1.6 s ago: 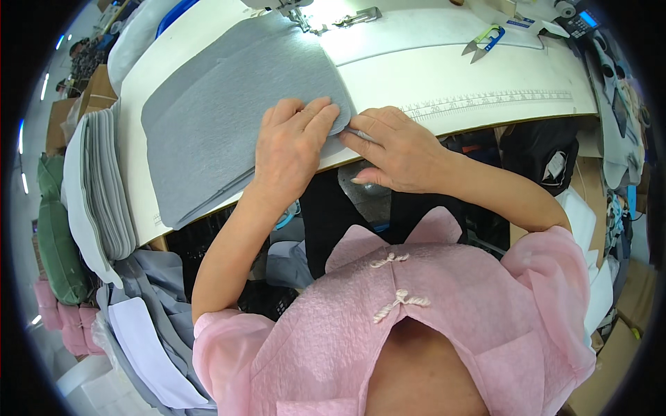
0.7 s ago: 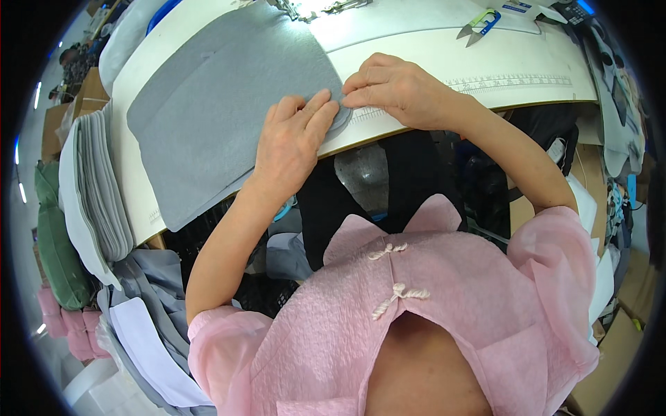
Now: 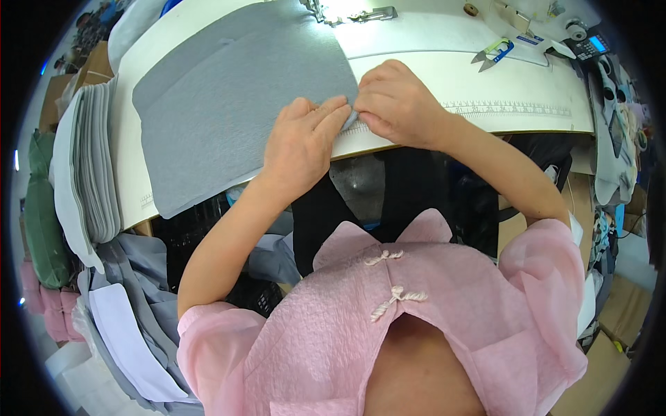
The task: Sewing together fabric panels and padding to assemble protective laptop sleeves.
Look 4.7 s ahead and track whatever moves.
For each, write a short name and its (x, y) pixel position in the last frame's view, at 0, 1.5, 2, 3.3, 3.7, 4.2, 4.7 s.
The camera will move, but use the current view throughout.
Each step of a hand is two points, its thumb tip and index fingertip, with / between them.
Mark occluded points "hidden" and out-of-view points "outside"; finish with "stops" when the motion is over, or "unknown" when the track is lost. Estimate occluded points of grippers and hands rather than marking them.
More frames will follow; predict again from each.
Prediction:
gray fabric laptop sleeve: (237, 99) (206, 79) (212, 94) (209, 101) (213, 105) (228, 123) (268, 135)
left hand: (332, 132)/(346, 111) (309, 37)/(312, 34) (310, 47)/(305, 44) (308, 47)/(306, 47) (313, 49)/(313, 50) (312, 55)/(316, 43) (328, 41)/(324, 35)
right hand: (365, 114)/(366, 110) (345, 33)/(337, 32) (336, 42)/(332, 37) (326, 87)/(319, 51) (329, 82)/(323, 53) (336, 59)/(331, 40) (343, 42)/(338, 28)

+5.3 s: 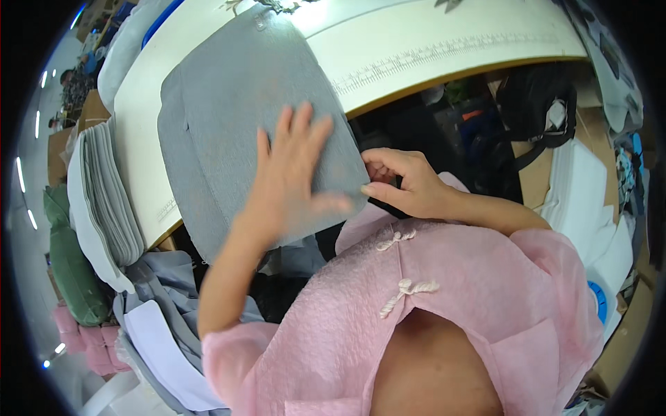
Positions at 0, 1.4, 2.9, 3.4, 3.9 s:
gray fabric laptop sleeve: (255, 135) (252, 144) (240, 137) stops
left hand: (346, 195)/(321, 118) (319, 202)/(323, 179) (292, 220)/(310, 189) (294, 223)/(313, 196) (313, 220)/(320, 196)
right hand: (366, 189)/(361, 166) (349, 165)/(350, 150) (278, 112)/(264, 123) (272, 124)/(267, 138) (318, 152)/(297, 149)

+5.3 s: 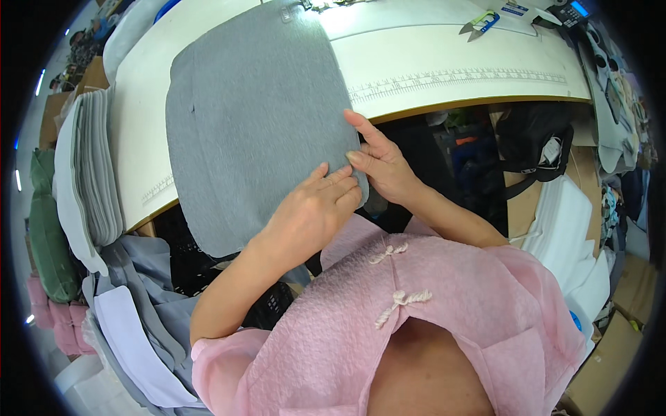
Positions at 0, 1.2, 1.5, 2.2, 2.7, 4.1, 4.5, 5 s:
gray fabric laptop sleeve: (262, 125) (268, 136) (267, 133) (262, 114) (262, 115) (253, 84) (246, 61) (221, 25)
left hand: (334, 209)/(357, 190) (335, 206)/(350, 186) (347, 198)/(353, 179) (345, 189)/(349, 179) (328, 97)/(309, 58) (322, 127)/(337, 111) (320, 101)/(333, 88) (290, 36)/(302, 29)
right hand: (350, 154)/(345, 111) (365, 174)/(354, 174) (362, 169)/(357, 174) (373, 179)/(366, 170) (371, 168)/(364, 160) (364, 109)/(357, 103) (359, 89)/(349, 84) (323, 24)/(309, 23)

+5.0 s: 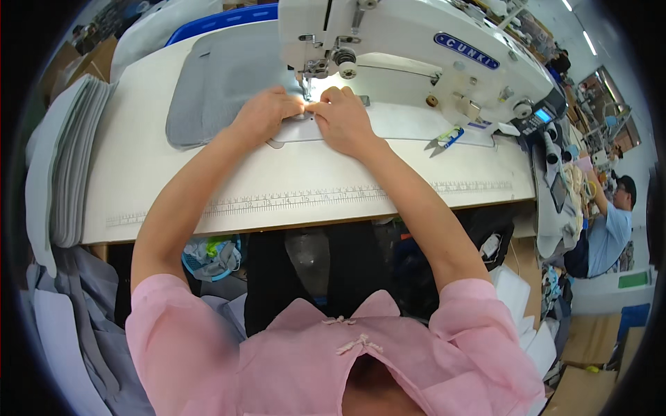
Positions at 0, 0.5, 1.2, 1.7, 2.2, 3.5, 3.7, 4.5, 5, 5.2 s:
gray fabric laptop sleeve: (237, 83) (236, 84) (250, 76) (254, 73) (250, 74) (230, 74) (213, 79) (202, 71) (216, 79) (221, 75)
white foam padding sheet: hidden (501, 318) (495, 318) (511, 308) (542, 174) (272, 218) (247, 222) hidden hidden hidden
left hand: (290, 118)/(302, 115) (270, 102)/(287, 96) (214, 133)/(215, 103) (206, 113)/(227, 93) (212, 96)/(206, 73) (202, 117)/(197, 96) (199, 118)/(192, 99) (214, 148)/(217, 118) (213, 162)/(216, 134) (203, 157)/(208, 130)
right hand: (321, 116)/(310, 111) (309, 125)/(310, 122) (489, 316)/(496, 310) (537, 315)/(541, 310) (610, 224)/(610, 204) (232, 151)/(228, 119) (217, 142)/(216, 110) unknown

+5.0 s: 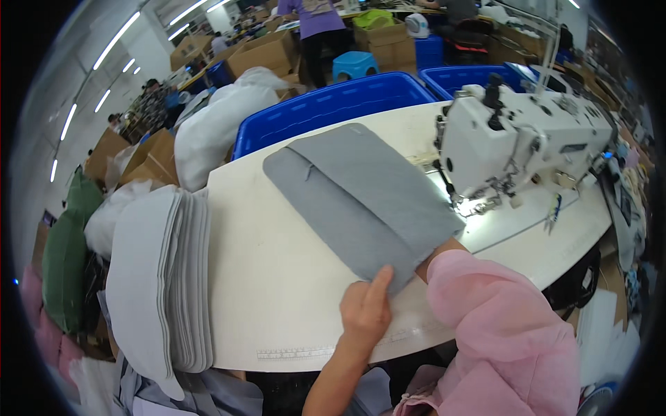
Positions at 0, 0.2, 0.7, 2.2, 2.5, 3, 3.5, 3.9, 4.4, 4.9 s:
gray fabric laptop sleeve: (362, 203) (370, 199) (375, 207) (384, 203) (378, 209) (375, 204) (371, 214) (367, 232) (371, 244) (372, 278)
left hand: (377, 287)/(386, 265) (366, 283)/(377, 262) (365, 284)/(375, 266) (378, 256)/(388, 225) (433, 225)/(445, 211) (433, 228)/(443, 216) (435, 228)/(438, 223) (441, 223)/(440, 222) (431, 231)/(438, 217) (445, 233)/(441, 218)

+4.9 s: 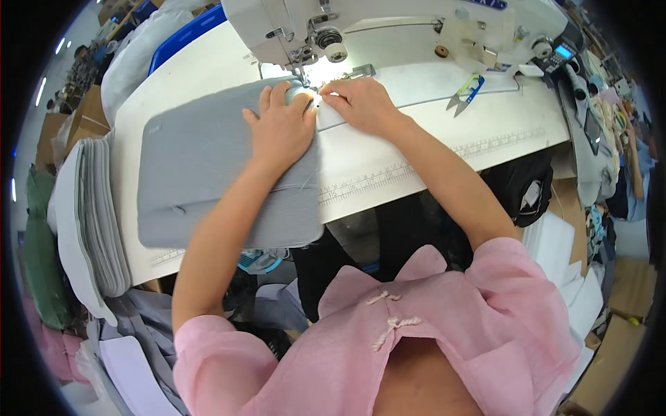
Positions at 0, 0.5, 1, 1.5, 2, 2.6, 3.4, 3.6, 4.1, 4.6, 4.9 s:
gray fabric laptop sleeve: (231, 172) (247, 169) (253, 165) (252, 167) (239, 170) (250, 153) (236, 152) (229, 139) (227, 128) (225, 132) (229, 127)
left hand: (310, 114)/(307, 99) (294, 137)/(295, 112) (279, 133)/(280, 113) (309, 171)/(305, 139) (328, 157)/(316, 129) (309, 141)/(317, 126) (311, 133)/(316, 123) (310, 112)/(312, 103) (303, 106)/(304, 94) (311, 136)/(316, 119) (309, 133)/(316, 121)
right hand: (326, 95)/(323, 91) (331, 159)/(323, 133) (313, 186)/(308, 143) (323, 184)/(315, 141) (342, 139)/(332, 115) (336, 177)/(332, 136) (341, 161)/(334, 128) (335, 135)/(329, 107) (333, 117)/(323, 99) (339, 113)/(324, 100) (336, 106)/(322, 95)

